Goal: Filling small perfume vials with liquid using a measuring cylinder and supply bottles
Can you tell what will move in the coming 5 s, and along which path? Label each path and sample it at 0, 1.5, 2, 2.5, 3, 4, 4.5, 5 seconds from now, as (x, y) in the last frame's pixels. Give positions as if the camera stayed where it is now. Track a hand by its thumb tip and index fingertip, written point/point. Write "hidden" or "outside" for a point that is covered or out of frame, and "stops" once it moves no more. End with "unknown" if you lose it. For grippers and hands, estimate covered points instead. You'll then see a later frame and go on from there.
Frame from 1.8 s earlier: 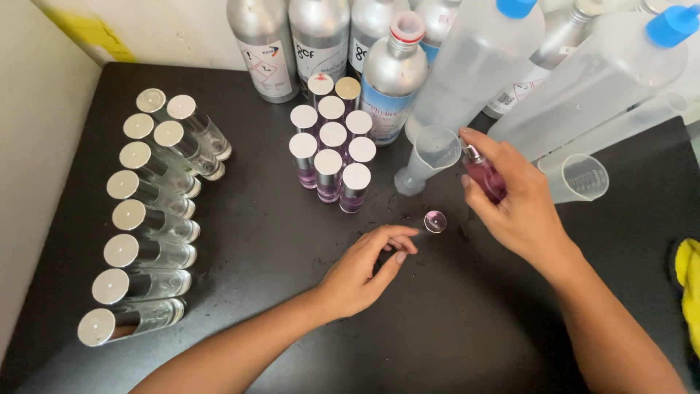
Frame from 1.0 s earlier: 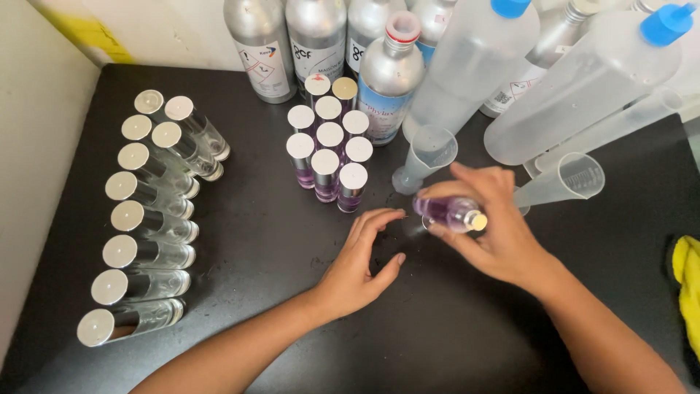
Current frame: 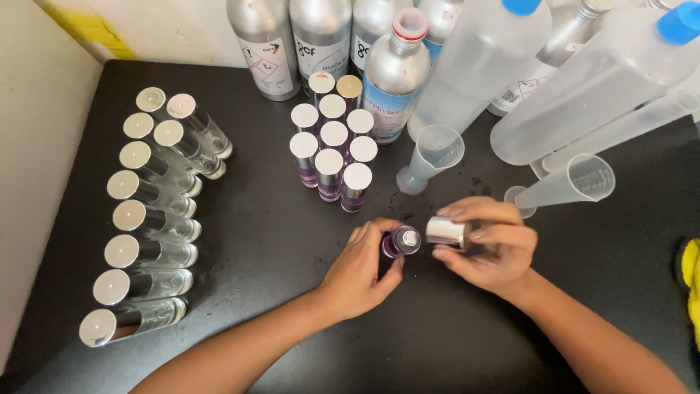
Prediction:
purple perfume spray vial: (400, 242) (378, 188) stops
silver vial cap: (446, 232) (385, 169) stops
left hand: (399, 262)/(400, 228) (392, 257)/(384, 222) (390, 254)/(392, 224) (394, 256)/(388, 257) stops
right hand: (434, 249)/(480, 238) (397, 243)/(394, 200) (392, 240)/(386, 221) (393, 242)/(386, 236) (391, 240)/(388, 235) (392, 239)/(389, 230) stops

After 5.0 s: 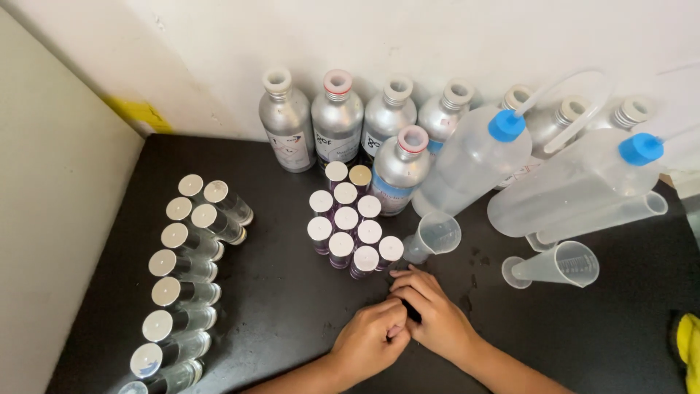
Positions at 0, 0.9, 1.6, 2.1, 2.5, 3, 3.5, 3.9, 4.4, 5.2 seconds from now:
clear conical measuring cup: (433, 238) (433, 238) (433, 238) (429, 260) (409, 309) (413, 312) (411, 323) (413, 323) (410, 319) (408, 310)
aluminium bottle with blue label: (399, 174) (399, 174) (399, 174) (399, 174) (399, 174) (399, 174) (399, 174) (399, 174) (400, 175) (446, 232)
white stopper with red ring: (412, 139) (412, 139) (412, 139) (412, 139) (412, 139) (412, 139) (412, 139) (412, 139) (413, 141) (475, 206)
left hand: (398, 325)/(387, 332) (405, 327)/(388, 337) (401, 334)/(380, 343) (398, 326)/(392, 328) (404, 331)/(405, 290) (403, 332)/(408, 307) (395, 337)/(403, 315) (396, 336)/(405, 310) (394, 335)/(403, 309) (394, 329)/(401, 298)
right hand: (391, 310)/(392, 300) (408, 307)/(403, 297) (418, 280)/(446, 238) (424, 283)/(435, 261) (405, 312)/(406, 281) (436, 263)/(431, 234) (420, 248)/(426, 209) (415, 238)/(429, 200) (383, 217)/(416, 178) (421, 271)/(460, 235)

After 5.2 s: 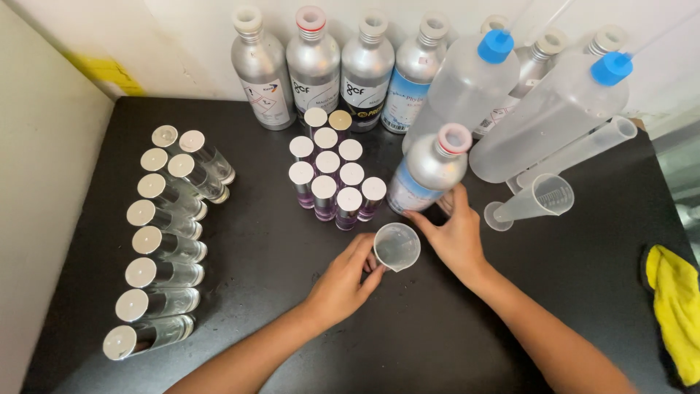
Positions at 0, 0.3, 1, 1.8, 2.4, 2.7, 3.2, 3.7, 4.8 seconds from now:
purple perfume spray vial: (367, 208) (367, 208) (368, 207) (365, 183) (360, 173) stops
silver vial cap: (372, 190) (372, 190) (373, 191) (370, 165) (363, 155) stops
clear conical measuring cup: (394, 248) (396, 259) (368, 249) (367, 243) (367, 245) (366, 258) (373, 310) (374, 303) (379, 259)
aluminium bottle with blue label: (428, 173) (459, 181) stops
white stopper with red ring: (454, 139) (494, 150) stops
left hand: (380, 269)/(386, 239) (382, 279)/(385, 263) (368, 269)/(360, 244) (369, 263)/(361, 235) (367, 268)/(359, 240) (368, 280)/(367, 252) (391, 322)/(374, 280) (384, 308)/(373, 276) (375, 276)/(371, 249)
right hand: (405, 214)/(441, 176) (433, 233)/(487, 191) (373, 228)/(380, 211) (362, 200)/(377, 181) (362, 194)/(374, 167) (359, 220)/(365, 210) (317, 247)/(287, 238) (301, 233)/(275, 201) (370, 200)/(364, 191)

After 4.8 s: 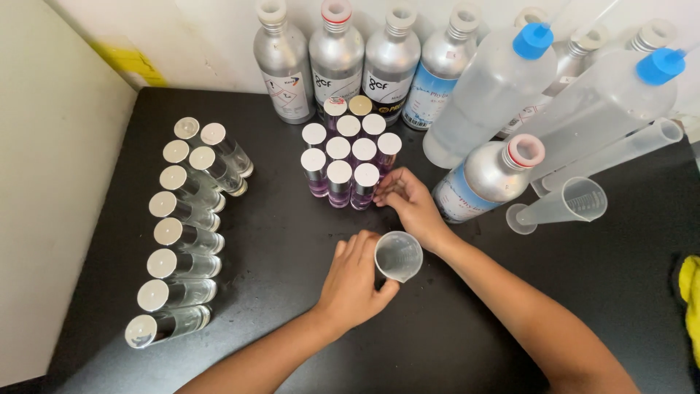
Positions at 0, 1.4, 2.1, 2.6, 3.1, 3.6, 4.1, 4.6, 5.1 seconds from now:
clear conical measuring cup: (396, 258) (408, 245) (409, 245) (409, 245) (409, 245) (408, 245) (407, 244) (407, 248) (402, 245)
aluminium bottle with blue label: (485, 180) (462, 205) (460, 206) (459, 205) (459, 204) (460, 204) (458, 204) (458, 204) (465, 203)
white stopper with red ring: (525, 151) (503, 178) (502, 180) (501, 179) (502, 179) (503, 179) (501, 177) (501, 178) (552, 189)
right hand: (388, 197)/(383, 188) (488, 182)/(518, 163) (490, 186)/(516, 164) (507, 192)/(506, 162) (478, 184)/(519, 169) (486, 187)/(516, 170) (481, 186)/(520, 171) (477, 185)/(521, 165) (533, 201)/(581, 178)

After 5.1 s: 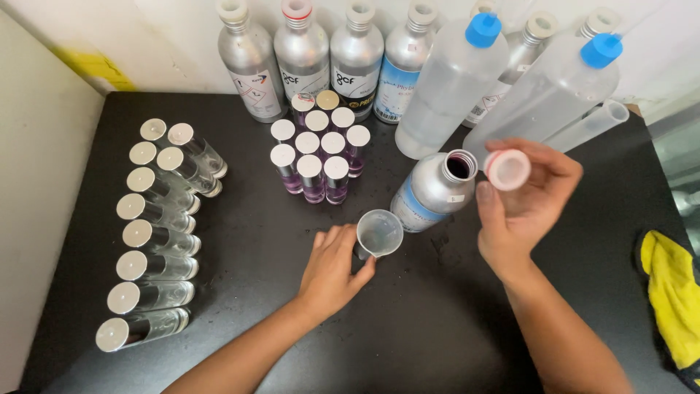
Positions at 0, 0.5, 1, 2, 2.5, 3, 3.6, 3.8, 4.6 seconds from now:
clear conical measuring cup: (377, 235) (374, 229) (373, 230) (376, 224) (373, 224) (373, 226) (364, 220) stops
aluminium bottle with blue label: (433, 192) (433, 192) (433, 192) (432, 187) (435, 193) (430, 167) (424, 185) (426, 181) (434, 180)
white stopper with red ring: (507, 170) (392, 289) (379, 292) stops
left hand: (373, 257)/(365, 235) (367, 254)/(360, 225) (371, 254)/(359, 227) (364, 254)/(359, 225) (364, 254)/(358, 228) (364, 255)/(359, 227) (356, 249)/(349, 221) (356, 244)/(351, 221) (357, 242)/(350, 216)
right hand: (487, 181)/(529, 157) (391, 297)/(390, 280) (388, 304)/(394, 277) (398, 218)/(451, 171) (412, 215)/(464, 173) (438, 202)/(443, 135) (440, 212)/(423, 154) (440, 200)/(429, 149) (453, 193)/(435, 148)

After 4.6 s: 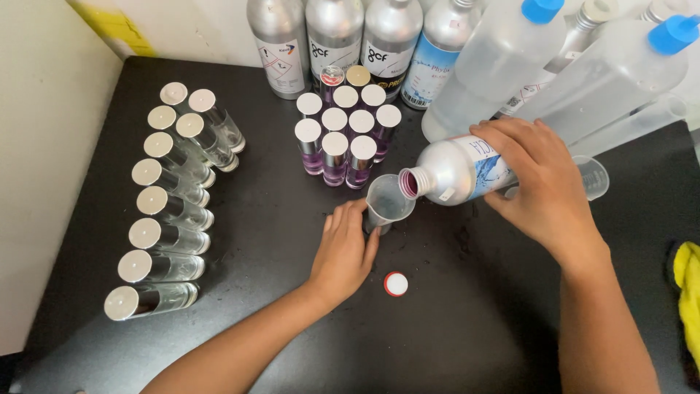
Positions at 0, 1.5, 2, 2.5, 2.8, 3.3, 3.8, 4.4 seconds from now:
right hand: (487, 184)/(475, 132) (502, 176)/(483, 132) (503, 176)/(484, 134) (502, 178)/(484, 133) (501, 177)/(484, 133) (509, 180)/(484, 134) stops

